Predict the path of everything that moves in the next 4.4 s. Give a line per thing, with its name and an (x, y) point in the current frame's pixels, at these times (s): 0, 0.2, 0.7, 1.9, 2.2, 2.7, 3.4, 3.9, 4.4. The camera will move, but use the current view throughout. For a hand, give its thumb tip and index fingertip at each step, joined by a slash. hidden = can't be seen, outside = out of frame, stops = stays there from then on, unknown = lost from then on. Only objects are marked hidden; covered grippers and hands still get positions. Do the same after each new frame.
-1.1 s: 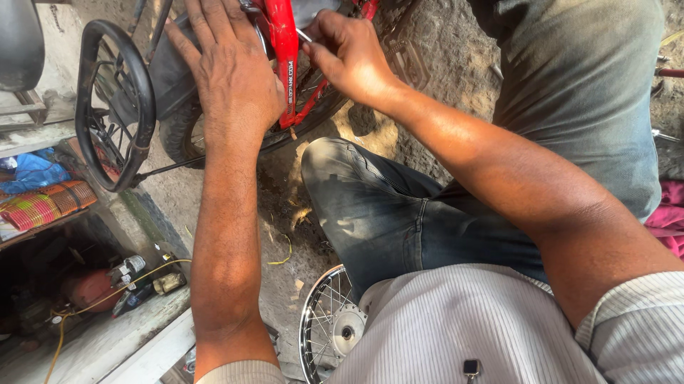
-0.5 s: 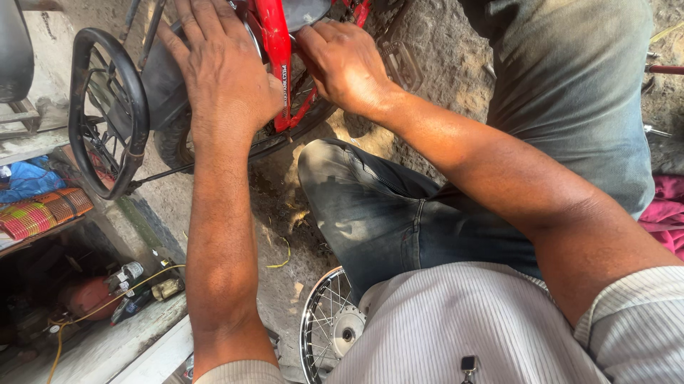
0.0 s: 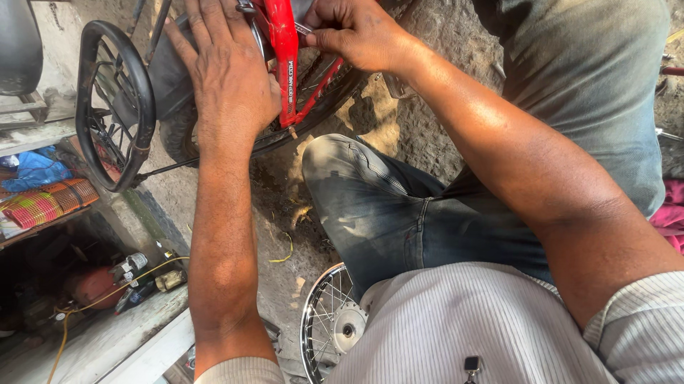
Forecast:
small silver wrench: (306, 31) (301, 2) (300, 27) (301, 5) (302, 14) (304, 29) (301, 35) (299, 39) (316, 47)
left hand: (276, 70)/outside (270, 64)/outside (276, 59)/outside (272, 67)/outside (266, 74)/(218, 1) (264, 68)/outside (265, 68)/outside (270, 75)/(223, 7) (248, 97)/outside
right hand: (306, 39)/(308, 40) outside/(314, 11) (304, 37)/(308, 40) (311, 3)/(311, 14) outside/(333, 24) (310, 35)/(320, 44) (306, 22)/(311, 32) (301, 39)/(305, 33) (325, 54)/(303, 30)

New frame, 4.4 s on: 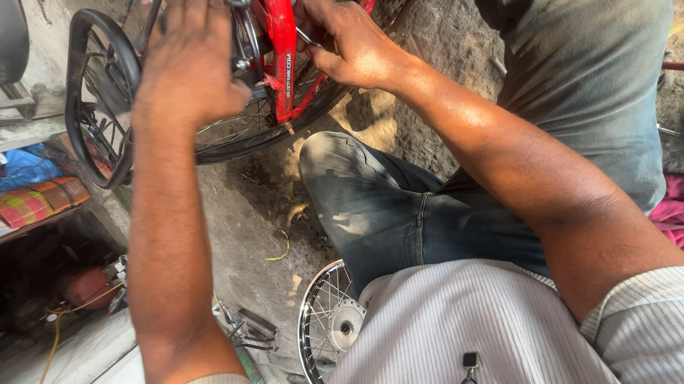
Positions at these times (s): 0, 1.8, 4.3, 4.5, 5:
small silver wrench: (308, 39) hidden hidden outside (312, 3)
left hand: (240, 92)/outside (272, 83)/(236, 31) (254, 58)/(228, 9) (267, 32)/outside (263, 42)/outside
right hand: (317, 47)/(294, 22) (301, 28)/(310, 47) (322, 61)/(323, 45) (317, 18)/(329, 22) (333, 89)/(326, 79)

